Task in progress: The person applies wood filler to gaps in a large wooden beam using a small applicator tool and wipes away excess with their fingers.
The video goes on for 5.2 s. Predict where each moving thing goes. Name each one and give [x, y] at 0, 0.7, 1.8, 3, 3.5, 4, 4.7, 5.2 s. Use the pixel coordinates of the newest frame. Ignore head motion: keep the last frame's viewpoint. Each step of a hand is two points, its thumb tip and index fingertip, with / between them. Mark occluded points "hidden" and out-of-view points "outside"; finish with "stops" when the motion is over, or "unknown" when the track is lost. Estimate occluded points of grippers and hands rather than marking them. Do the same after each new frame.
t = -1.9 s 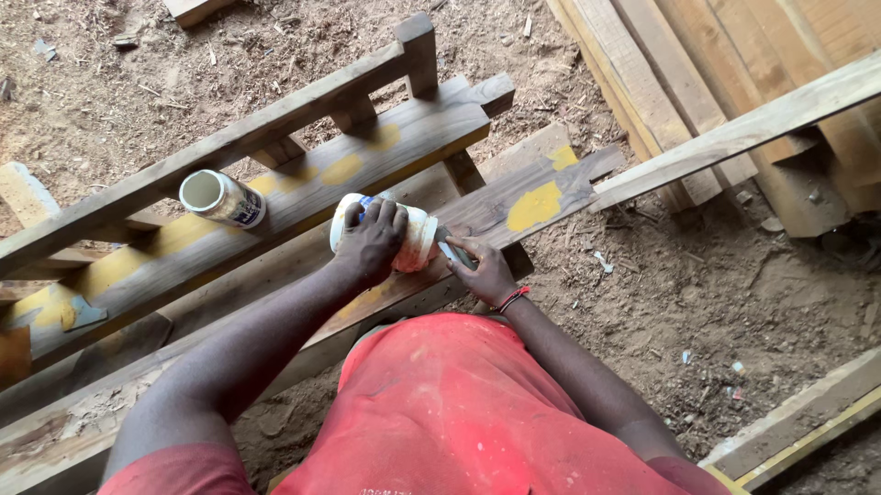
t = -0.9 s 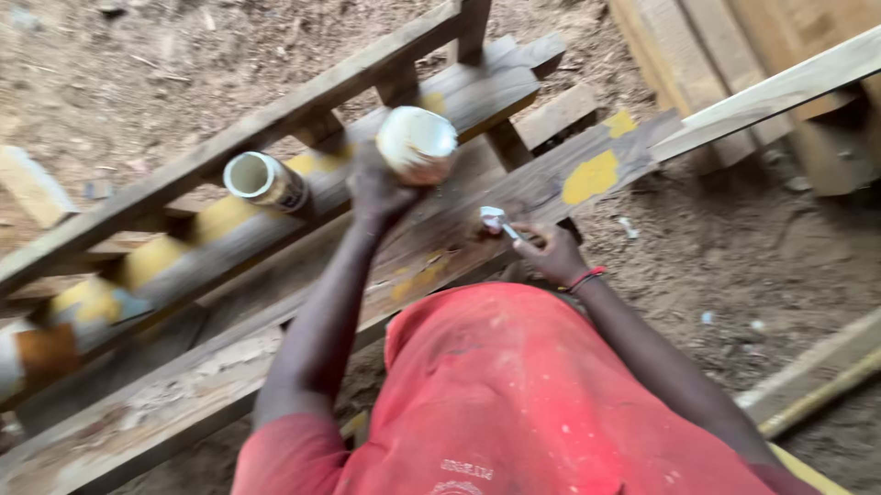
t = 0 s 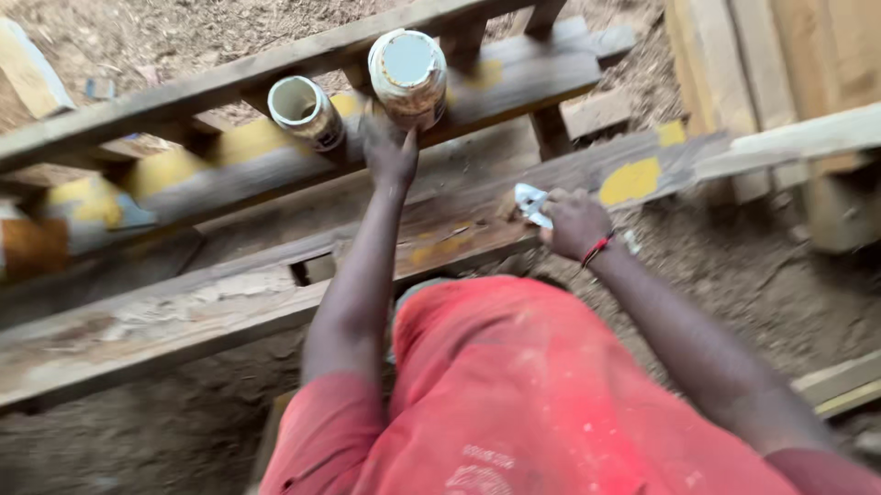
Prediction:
large white glue jar: [409, 80] [390, 129] stops
orange-handled putty scraper: [534, 206] [524, 222] [557, 203] [504, 214] [529, 218] [539, 194] [558, 215] [554, 226]
left hand: [413, 130]/[367, 104] [470, 283]/[471, 269] [458, 278]/[459, 267] [495, 286]/[490, 273] [492, 292]/[486, 280] [493, 278]/[487, 266] [480, 265]/[480, 253] [508, 261]/[505, 249]
right hand: [547, 231]/[547, 216] [536, 243]/[535, 232] [560, 185]/[563, 195] [506, 222]/[506, 207] [540, 235]/[535, 220] [538, 204]/[553, 193] [569, 216]/[561, 215] [568, 247]/[562, 227]

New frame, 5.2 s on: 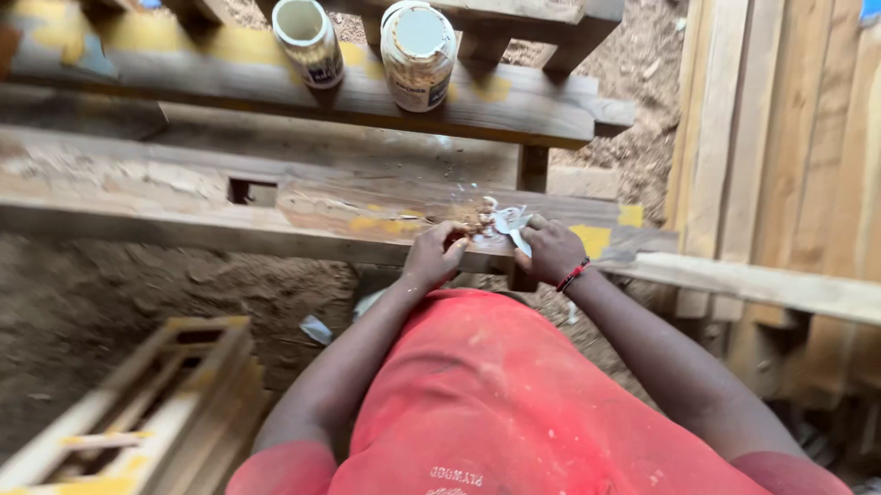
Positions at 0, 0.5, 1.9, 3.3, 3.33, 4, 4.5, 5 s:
orange-handled putty scraper: [516, 231] [449, 225] [514, 222] [516, 223] [512, 221] [505, 224] [521, 226] [537, 209]
left hand: [463, 241]/[465, 231] [432, 250]/[430, 239] [455, 193]/[460, 188] [441, 220]/[445, 217] [442, 221]/[446, 218] [445, 224]/[444, 232] [443, 252]/[454, 225] [457, 259]/[457, 254]
right hand: [519, 255]/[522, 236] [454, 226]/[450, 226] [525, 238]/[510, 218] [514, 230]/[514, 219] [515, 235]/[514, 221] [523, 246]/[522, 232] [530, 241]/[525, 226] [528, 213]/[541, 211]

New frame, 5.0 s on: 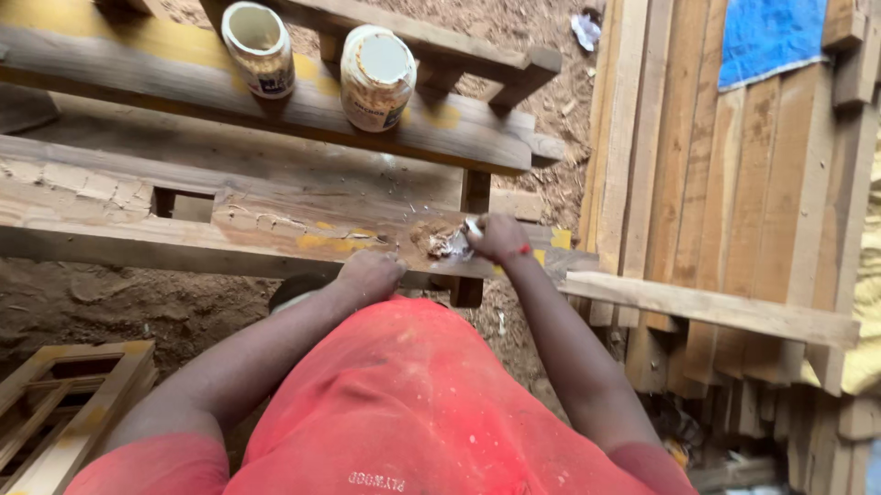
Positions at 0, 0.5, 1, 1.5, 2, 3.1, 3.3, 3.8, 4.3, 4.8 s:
orange-handled putty scraper: [474, 231] [469, 253] [445, 258] [446, 256] [437, 242] [442, 244] [472, 245] [445, 227] [485, 245] [493, 260]
left hand: [394, 280]/[394, 274] [399, 282]/[394, 274] [386, 281]/[386, 274] [398, 281]/[400, 271] [398, 278]/[398, 269] [402, 272]/[401, 262] [403, 271]/[400, 262] [416, 268]/[416, 259] [409, 256]/[410, 244] [402, 253]/[403, 244]
right hand: [465, 234]/[477, 233] [472, 236]/[461, 250] [449, 278]/[454, 268] [448, 281]/[453, 263] [437, 253]/[439, 236] [461, 258]/[454, 248] [480, 260]/[471, 242] [449, 240]/[442, 224] [489, 243]/[491, 248] [497, 244]/[492, 252]

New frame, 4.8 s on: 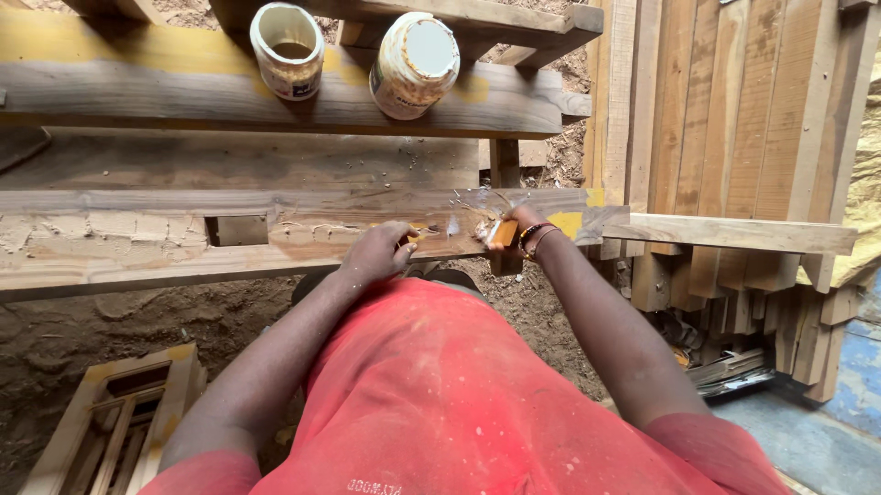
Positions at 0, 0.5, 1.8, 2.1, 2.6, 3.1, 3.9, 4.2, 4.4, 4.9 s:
orange-handled putty scraper: [501, 232] [487, 212] [481, 227] [494, 234] [478, 202] [489, 211] [474, 223] [462, 223] [479, 225] [472, 231]
left hand: [413, 246]/[413, 235] [426, 245]/[427, 232] [405, 248]/[403, 240] [426, 238]/[425, 229] [414, 234]/[415, 225] [415, 221]/[416, 214] [416, 235]/[417, 226] [416, 233]/[416, 225] [416, 230]/[416, 221] [422, 225]/[424, 218]
right hand: [503, 216]/[499, 224] [493, 222]/[488, 214] [491, 240]/[482, 221] [496, 247]/[494, 228] [478, 213]/[485, 204] [496, 193]/[477, 203] [479, 236]/[483, 222] [466, 235]/[464, 217] [488, 238]/[489, 229] [473, 242]/[473, 224]

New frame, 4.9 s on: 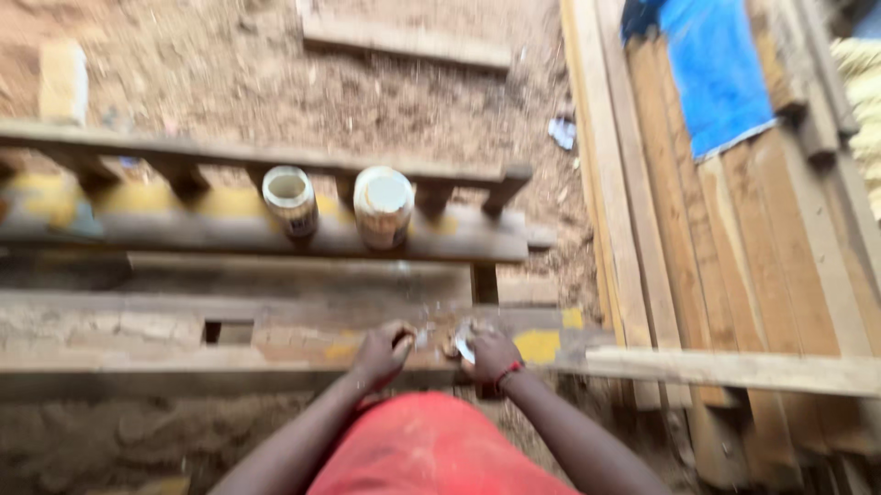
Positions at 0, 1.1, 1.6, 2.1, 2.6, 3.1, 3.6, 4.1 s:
orange-handled putty scraper: [465, 348] [478, 346] [505, 311] [478, 323] [510, 361] [484, 337] [478, 333] [477, 325]
left hand: [409, 339]/[413, 333] [417, 343]/[417, 333] [413, 345]/[416, 334] [422, 352]/[426, 342] [437, 340]/[438, 332] [417, 345]/[419, 339] [429, 340]/[430, 330] [426, 342]/[428, 334]
right hand: [465, 359]/[468, 342] [478, 358]/[485, 343] [502, 315]/[514, 317] [473, 310]/[491, 316] [507, 333]/[496, 343] [481, 348]/[488, 336] [474, 348]/[482, 327] [475, 334]/[486, 330]

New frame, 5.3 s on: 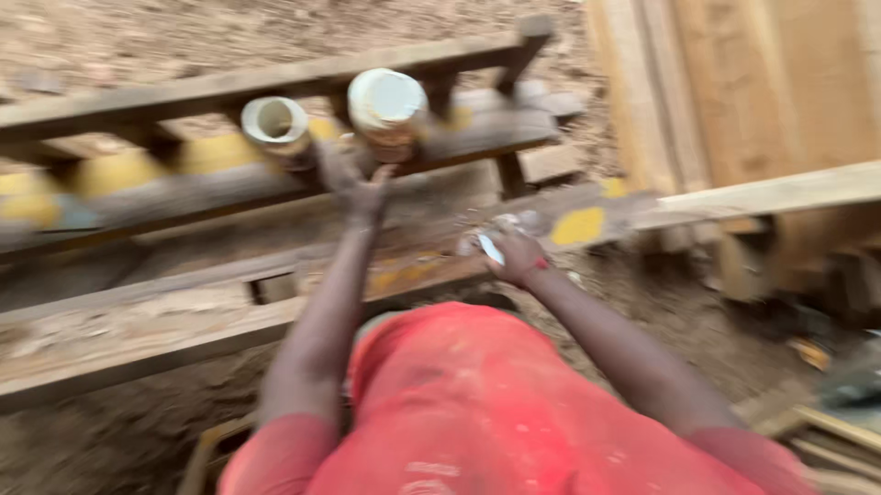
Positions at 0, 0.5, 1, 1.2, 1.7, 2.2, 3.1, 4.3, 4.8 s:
small open white jar: [281, 132] [281, 132] [287, 123] [308, 113] [556, 206] [606, 223] [625, 221] [617, 224] [596, 221]
orange-handled putty scraper: [490, 247] [497, 246] [516, 251] [519, 251] [508, 251] [498, 247] [488, 252] [475, 239] [480, 241]
left hand: [400, 176]/[360, 156] [336, 187]/[323, 182] [292, 140]/[220, 104] [303, 140]/[246, 106] [440, 251]/[461, 201] [452, 243]/[472, 200] [464, 232]/[482, 194] [458, 239]/[473, 196] [448, 250]/[462, 198]
right hand: [486, 262]/[488, 238] [493, 258]/[505, 242] [519, 240]/[509, 236] [536, 242]/[518, 236] [518, 248]/[505, 238] [507, 247]/[494, 237] [496, 251]/[483, 245] [485, 244]/[473, 239] [492, 244]/[479, 238]

